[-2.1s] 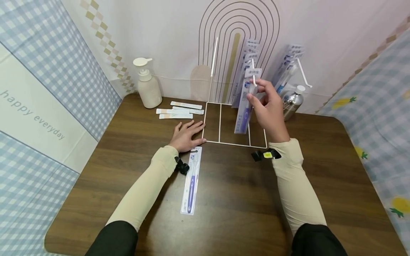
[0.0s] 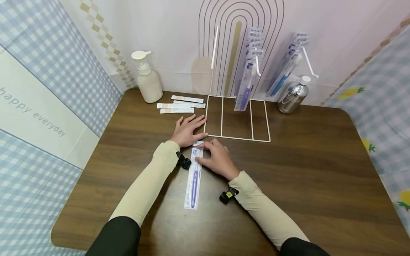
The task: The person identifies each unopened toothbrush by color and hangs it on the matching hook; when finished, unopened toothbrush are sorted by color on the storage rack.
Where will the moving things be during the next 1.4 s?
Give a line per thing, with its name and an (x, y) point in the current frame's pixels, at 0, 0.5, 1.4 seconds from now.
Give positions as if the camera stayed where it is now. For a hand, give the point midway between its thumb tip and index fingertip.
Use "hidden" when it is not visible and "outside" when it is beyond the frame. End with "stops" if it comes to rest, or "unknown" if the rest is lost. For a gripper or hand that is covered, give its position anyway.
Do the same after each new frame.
packaged purple toothbrush: (194, 176) (213, 171) (250, 107)
right hand: (198, 154) (215, 148) (257, 90)

